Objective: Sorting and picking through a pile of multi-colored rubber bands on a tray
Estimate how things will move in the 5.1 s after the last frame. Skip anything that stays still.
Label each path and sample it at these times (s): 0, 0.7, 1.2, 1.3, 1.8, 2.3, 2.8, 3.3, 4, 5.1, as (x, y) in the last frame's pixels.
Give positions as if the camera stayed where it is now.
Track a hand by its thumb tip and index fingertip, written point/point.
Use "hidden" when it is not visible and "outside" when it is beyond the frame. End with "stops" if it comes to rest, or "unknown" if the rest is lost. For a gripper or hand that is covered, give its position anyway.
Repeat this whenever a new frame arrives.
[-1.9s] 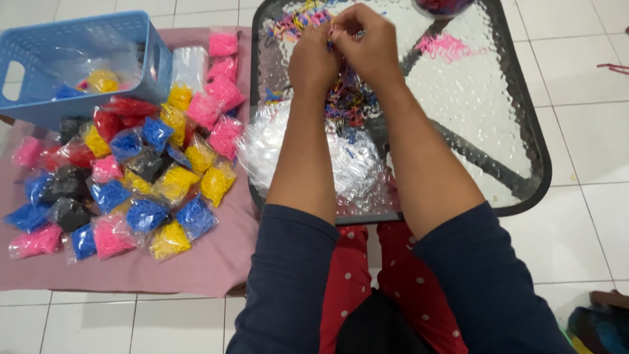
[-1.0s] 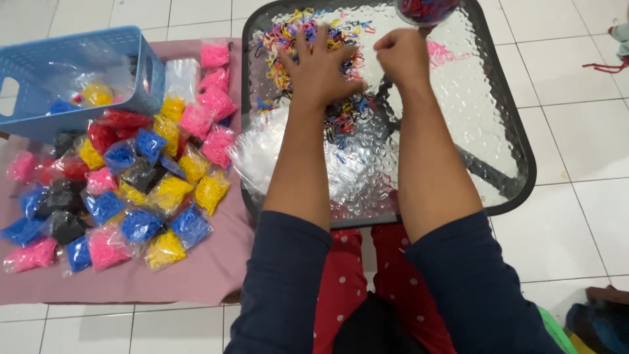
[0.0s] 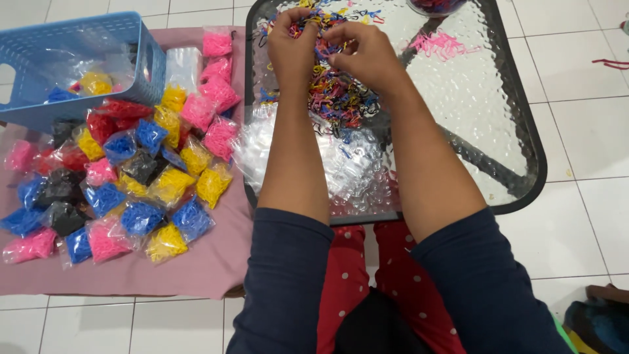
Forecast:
clump of multi-colored rubber bands: (303, 29) (314, 27) (333, 49) (328, 43) (303, 26) (307, 25) (306, 25) (304, 24) stops
left hand: (312, 26)/(311, 14) (322, 24)/(323, 11) (342, 55)/(340, 38) (325, 53)/(328, 33) (307, 35)/(305, 16) (312, 37)/(310, 15) (312, 37)/(309, 14) (314, 33)/(308, 13) (313, 29)/(309, 10) (315, 28)/(309, 6)
right hand: (332, 60)/(324, 37) (356, 42)/(353, 40) (359, 56)/(337, 45) (355, 56)/(335, 37) (352, 45)/(345, 44) (327, 48)/(321, 45) (325, 45)/(323, 43) (337, 48)/(332, 43) (339, 43)/(332, 36) (390, 39)/(381, 37)

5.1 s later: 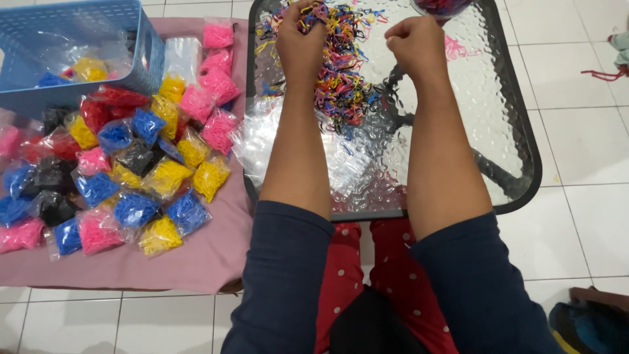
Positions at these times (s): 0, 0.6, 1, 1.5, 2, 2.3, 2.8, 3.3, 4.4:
clump of multi-colored rubber bands: (311, 17) (296, 17) (295, 18) (296, 17) (298, 15) (298, 18) (294, 17) (295, 19) (317, 26)
left hand: (321, 26)/(316, 4) (307, 18)/(301, 5) (309, 19)/(301, 4) (309, 15)/(301, 2) (311, 19)/(300, 4) (309, 20)/(301, 10) (309, 16)/(300, 2) (311, 17)/(302, 6) (329, 14)/(332, 4)
right hand: (395, 41)/(385, 39) (326, 55)/(324, 34) (330, 44)/(329, 43) (341, 37)/(336, 35) (406, 47)/(396, 44) (352, 83)/(346, 84) (336, 48)/(330, 41) (324, 46)/(325, 44) (342, 94)/(328, 90)

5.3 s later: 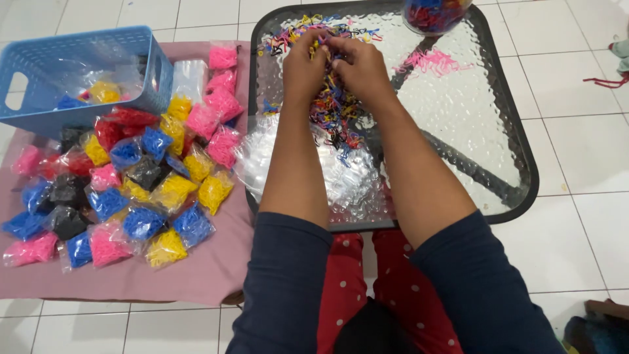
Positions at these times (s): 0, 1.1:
right hand: (336, 64)/(327, 37) (351, 36)/(347, 31)

